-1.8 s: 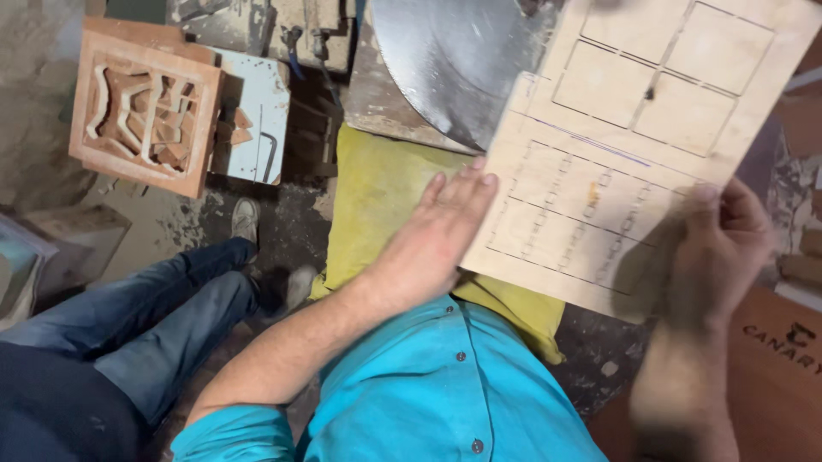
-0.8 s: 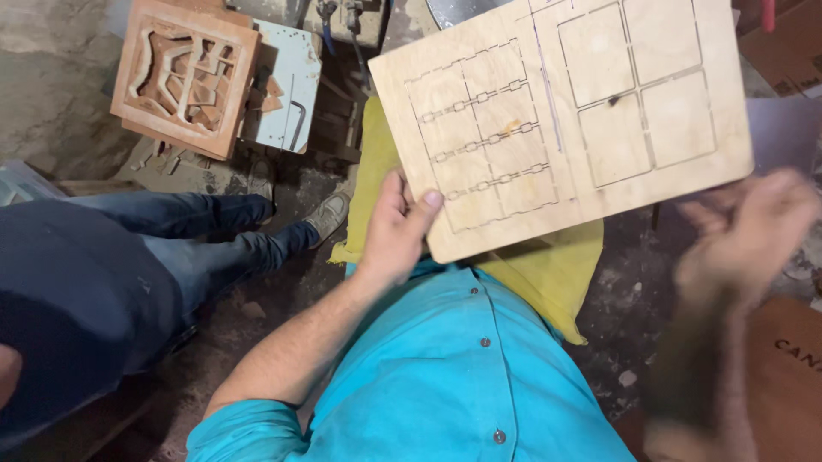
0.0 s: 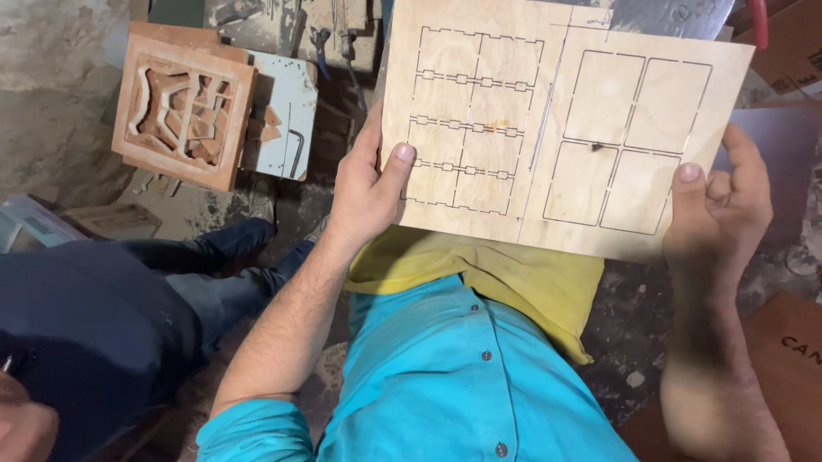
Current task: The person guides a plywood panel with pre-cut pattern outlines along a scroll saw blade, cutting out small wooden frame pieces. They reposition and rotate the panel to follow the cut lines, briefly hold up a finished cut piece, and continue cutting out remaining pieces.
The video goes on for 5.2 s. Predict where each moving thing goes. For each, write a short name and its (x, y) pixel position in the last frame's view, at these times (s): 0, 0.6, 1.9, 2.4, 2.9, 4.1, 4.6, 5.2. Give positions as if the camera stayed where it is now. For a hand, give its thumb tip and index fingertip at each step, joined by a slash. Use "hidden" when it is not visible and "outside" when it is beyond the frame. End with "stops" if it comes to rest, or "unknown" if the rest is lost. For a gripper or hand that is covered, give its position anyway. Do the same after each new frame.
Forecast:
plywood panel with pre-cut outlines: (556, 127) (558, 114) (568, 108) (567, 102) (565, 103) (568, 99) (569, 91) (567, 92)
left hand: (408, 146)/(391, 96) (411, 140)/(386, 85) (419, 142)/(388, 94) (416, 136)/(394, 87) (415, 131)/(391, 80) (419, 129)/(396, 77) (421, 124)/(400, 72) (419, 120)/(395, 68)
right hand: (691, 169)/(716, 132) (699, 145)/(721, 102) (705, 123)/(716, 79) (710, 121)/(722, 74) (705, 123)/(721, 73) (714, 117)/(723, 74) (716, 109)/(724, 58) (711, 110)/(727, 64)

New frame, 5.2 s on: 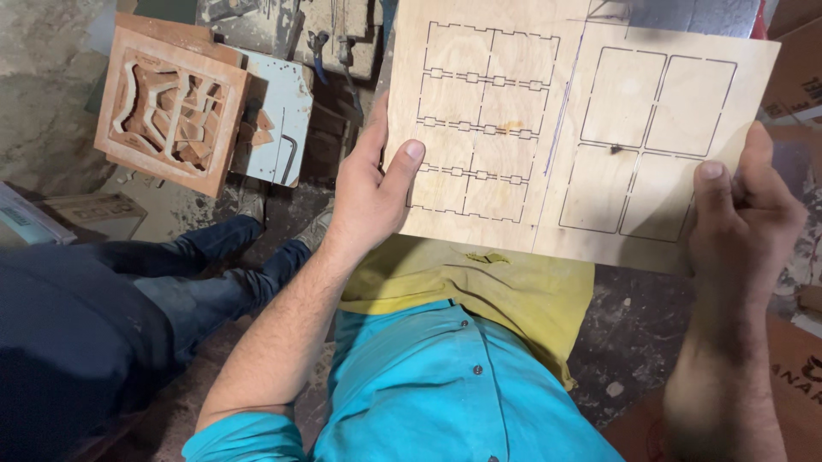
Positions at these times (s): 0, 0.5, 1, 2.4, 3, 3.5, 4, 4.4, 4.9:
plywood panel with pre-cut outlines: (570, 130) (571, 130) (572, 128) (572, 118) (576, 116) (574, 115) (578, 113) (583, 111) (588, 108)
left hand: (416, 146)/(395, 89) (417, 148)/(395, 92) (417, 144)/(396, 86) (417, 136)/(393, 80) (419, 135)/(394, 76) (422, 129)/(394, 70) (425, 125)/(397, 62) (430, 120)/(404, 55) (433, 117)/(402, 56)
right hand: (714, 162)/(733, 116) (713, 159)/(732, 112) (715, 161)/(740, 114) (719, 151)/(730, 102) (724, 146)/(738, 101) (723, 148)/(739, 100) (727, 150)/(745, 100) (736, 151)/(752, 103) (745, 149)/(747, 105)

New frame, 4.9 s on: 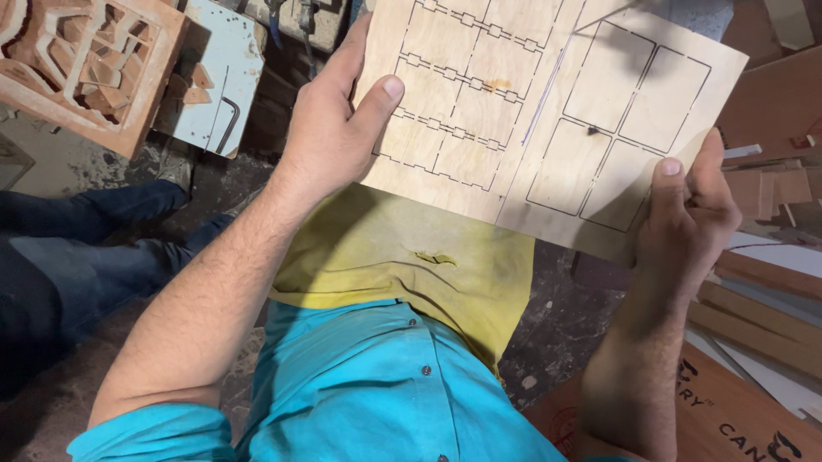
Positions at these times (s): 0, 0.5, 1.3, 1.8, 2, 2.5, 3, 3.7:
plywood panel with pre-cut outlines: (550, 101) (552, 101) (553, 98) (555, 97) (555, 93) (556, 93) stops
left hand: (397, 85)/(370, 12) (398, 85)/(373, 10) (399, 79)/(373, 4) (401, 77)/(377, 1) (400, 78)/(377, 2) (400, 74)/outside stops
right hand: (676, 162)/(681, 122) (675, 155)/(691, 113) (678, 157)/(687, 118) (681, 154)/(699, 108) (680, 151)/(699, 104) (680, 150)/(701, 103) (682, 147)/(695, 101) (681, 144)/(697, 96)

